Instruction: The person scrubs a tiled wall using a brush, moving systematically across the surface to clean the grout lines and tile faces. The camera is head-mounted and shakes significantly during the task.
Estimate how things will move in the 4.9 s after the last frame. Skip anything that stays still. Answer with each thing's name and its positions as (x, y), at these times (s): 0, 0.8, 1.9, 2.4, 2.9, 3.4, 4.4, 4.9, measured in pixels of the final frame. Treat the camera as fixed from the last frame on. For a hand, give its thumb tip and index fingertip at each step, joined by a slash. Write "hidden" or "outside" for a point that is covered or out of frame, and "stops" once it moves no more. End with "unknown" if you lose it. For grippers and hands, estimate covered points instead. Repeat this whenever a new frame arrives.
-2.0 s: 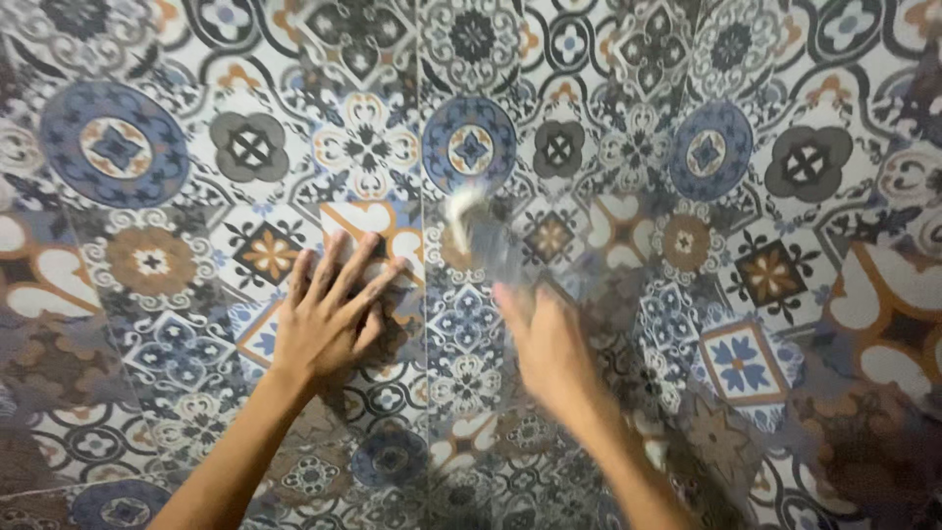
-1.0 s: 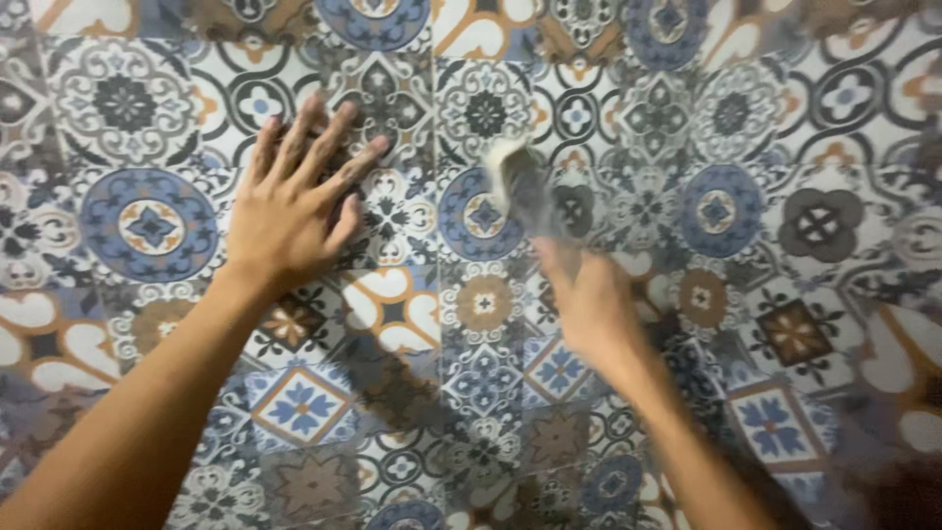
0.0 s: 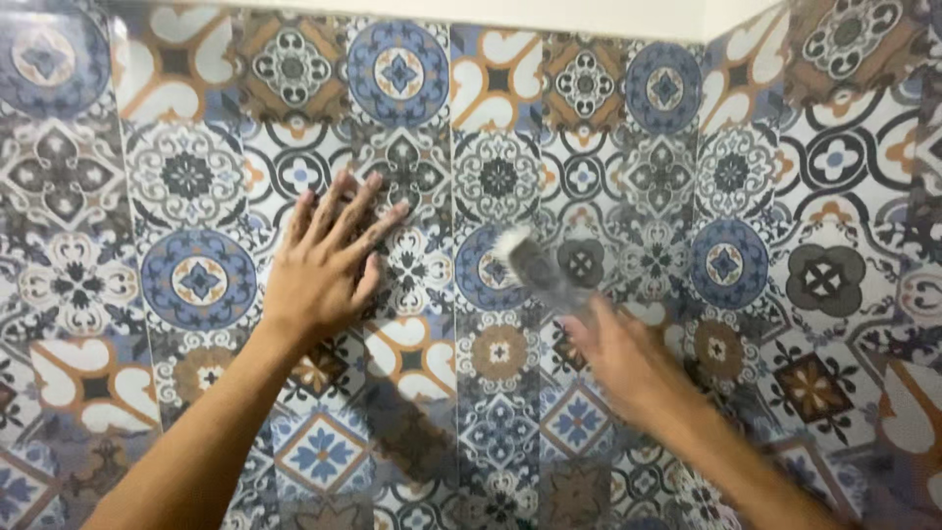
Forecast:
grey scrub brush with white bristles: (556, 287) (656, 227) (681, 249) (694, 260) (700, 294) (688, 356) (728, 209) (697, 272)
left hand: (378, 253)/(408, 198) (374, 257)/(403, 197) (378, 258)/(405, 199) (359, 259)/(392, 208) (372, 257)/(404, 199) (372, 265)/(399, 205) (380, 262)/(409, 204) (383, 264)/(411, 206)
right hand: (565, 304)/(591, 287) (675, 247)/(686, 281) (686, 268)/(694, 319) (691, 268)/(693, 321) (703, 312)/(696, 370) (693, 377)/(694, 406) (723, 210)/(722, 266) (701, 281)/(699, 343)

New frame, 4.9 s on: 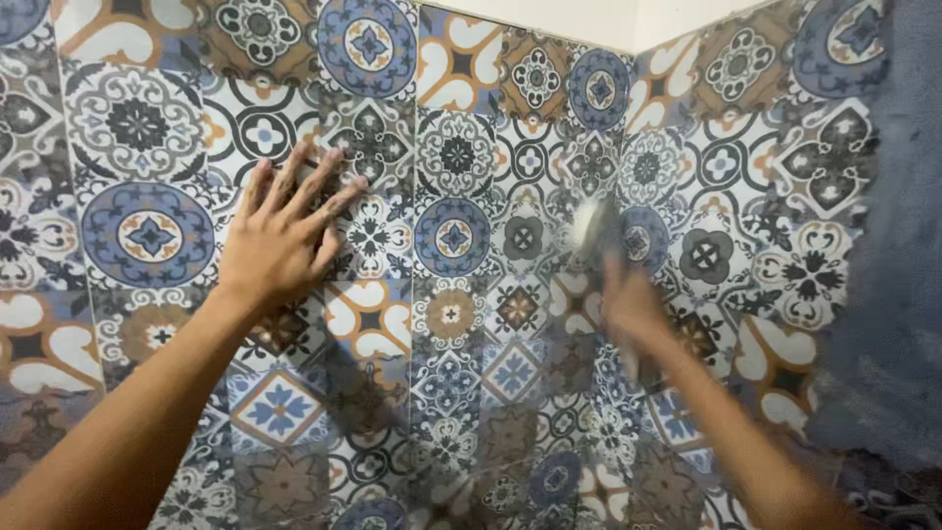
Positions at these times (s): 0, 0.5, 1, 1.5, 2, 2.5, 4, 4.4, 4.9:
grey scrub brush with white bristles: (609, 250) (547, 287) (563, 278) (550, 236) (592, 207) (580, 260) (486, 187) (534, 248) (533, 270)
left hand: (333, 231)/(364, 175) (334, 225)/(366, 170) (332, 225)/(365, 169) (333, 222)/(364, 166) (333, 221)/(366, 167) (335, 220)/(367, 165) (354, 216)/(383, 163) stops
right hand: (612, 258)/(608, 311) (558, 312)/(563, 331) (570, 289)/(579, 316) (563, 260)/(566, 290) (590, 221)/(605, 255) (585, 277)/(593, 298) (484, 225)/(492, 249) (535, 269)/(545, 301) (534, 289)/(539, 320)

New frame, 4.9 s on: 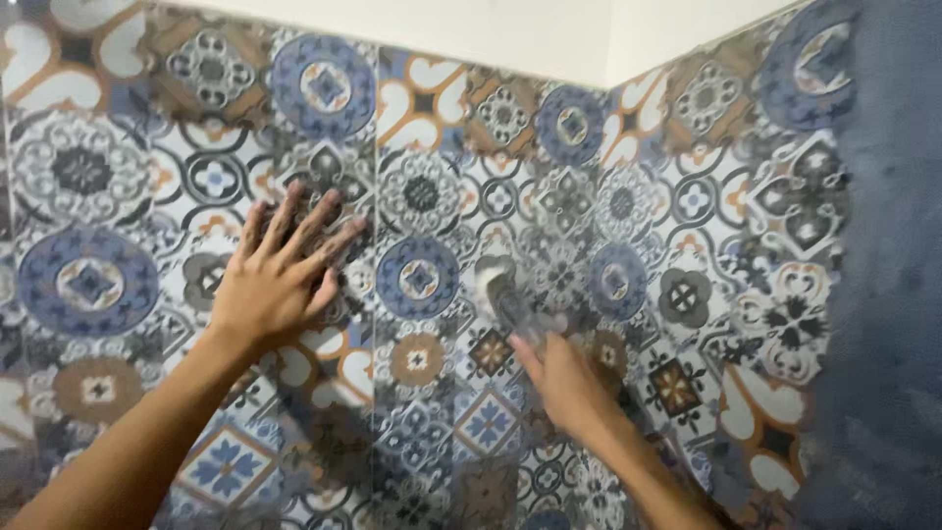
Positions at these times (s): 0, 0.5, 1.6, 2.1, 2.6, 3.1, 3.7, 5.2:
grey scrub brush with white bristles: (518, 317) (498, 245) (509, 260) (462, 296) (509, 238) (506, 229) (463, 225) (440, 277)
left hand: (333, 271)/(363, 220) (337, 274)/(365, 220) (334, 273)/(360, 219) (330, 274)/(358, 220) (343, 266)/(369, 212) (338, 270)/(365, 217) (333, 268)/(359, 213) (318, 269)/(342, 210)
right hand: (519, 337)/(526, 367) (499, 268)/(508, 310) (511, 281)/(538, 311) (460, 324)/(501, 338) (505, 255)/(547, 294) (498, 249)/(527, 293) (455, 250)/(489, 281) (434, 300)/(476, 323)

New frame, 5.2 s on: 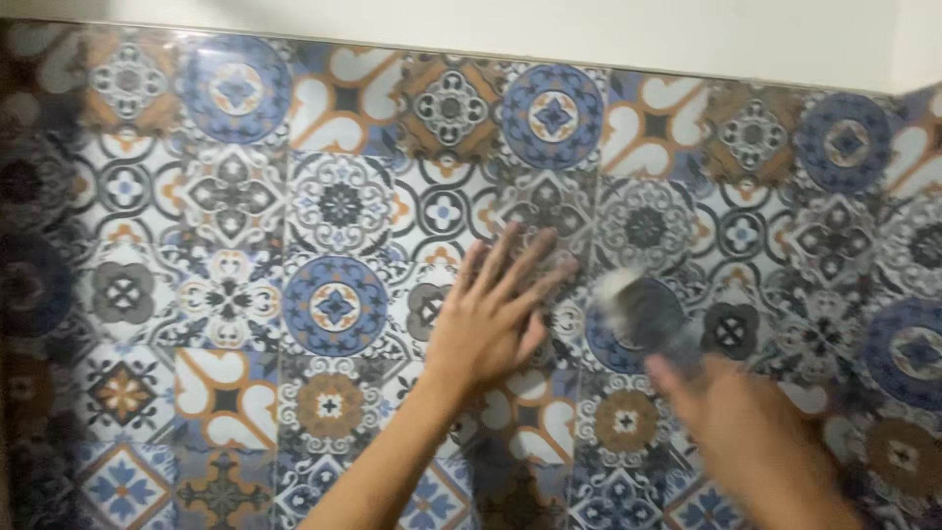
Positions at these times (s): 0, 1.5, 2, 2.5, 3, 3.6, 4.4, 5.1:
grey scrub brush with white bristles: (662, 336) (680, 357) (772, 289) (840, 271) (727, 249) (711, 253) (763, 208) (831, 230)
left hand: (538, 318)/(573, 259) (545, 314)/(584, 259) (552, 308)/(588, 253) (628, 236)/(661, 177) (622, 212)/(641, 138) (615, 211)/(635, 137) stops
right hand: (659, 364)/(706, 398) (677, 386)/(722, 400) (775, 329)/(781, 353) (837, 290)/(852, 336) (730, 279)/(740, 307) (713, 279)/(749, 291) (772, 235)/(811, 259) (818, 256)/(863, 299)

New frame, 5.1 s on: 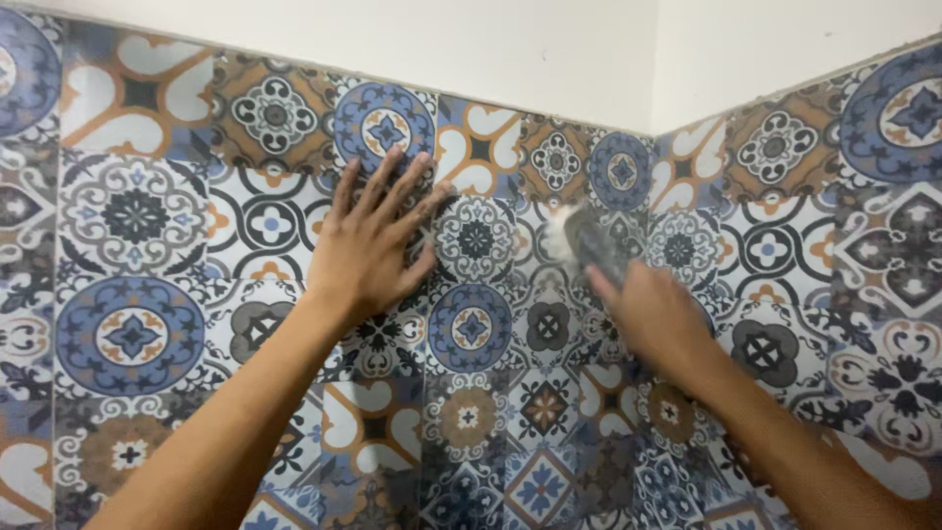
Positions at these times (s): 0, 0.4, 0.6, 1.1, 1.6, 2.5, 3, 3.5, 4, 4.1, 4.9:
grey scrub brush with white bristles: (601, 256) (524, 272) (562, 268) (500, 256) (514, 233) (552, 238) (536, 292) (512, 218) (639, 211) (655, 206) (678, 183)
left hand: (431, 242)/(447, 177) (432, 244)/(449, 178) (430, 243)/(448, 177) (422, 239)/(449, 176) (419, 236)/(449, 173) (417, 237)/(444, 171) (425, 237)/(448, 171) (422, 221)/(447, 161) (482, 200)/(486, 143) (540, 199)/(538, 142) (694, 249)/(669, 266)
right hand: (594, 277)/(625, 309) (527, 296)/(558, 305) (560, 288)/(584, 311) (496, 280)/(533, 292) (515, 253)/(550, 264) (547, 260)/(568, 282) (543, 319)/(566, 321) (511, 243)/(546, 259) (629, 225)/(661, 240) (641, 210)/(678, 216) (660, 173)/(656, 188)

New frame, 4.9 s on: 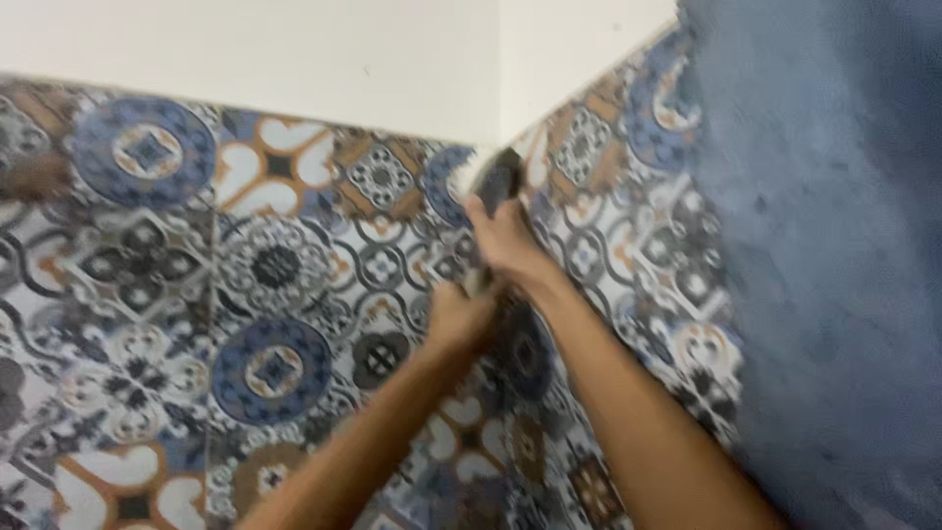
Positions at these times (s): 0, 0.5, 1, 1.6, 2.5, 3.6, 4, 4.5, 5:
grey scrub brush with white bristles: (490, 203) (486, 251) (486, 216) (449, 186) (349, 246) (246, 231) (218, 156) (184, 244) (418, 272)
left hand: (503, 277)/(490, 297) (482, 316)/(461, 303) (492, 276)/(462, 260) (450, 243)/(439, 238) (338, 307)/(357, 291) (238, 323)/(252, 304) (224, 227)/(254, 241) (192, 344)/(224, 346) (190, 150)/(187, 162)
right hand: (470, 195)/(487, 209) (476, 232)/(479, 266) (498, 198)/(476, 225) (459, 172)/(438, 205) (353, 232)/(350, 278) (242, 218)/(239, 273) (220, 131)/(207, 193) (174, 231)/(178, 285) (409, 206)/(390, 264)

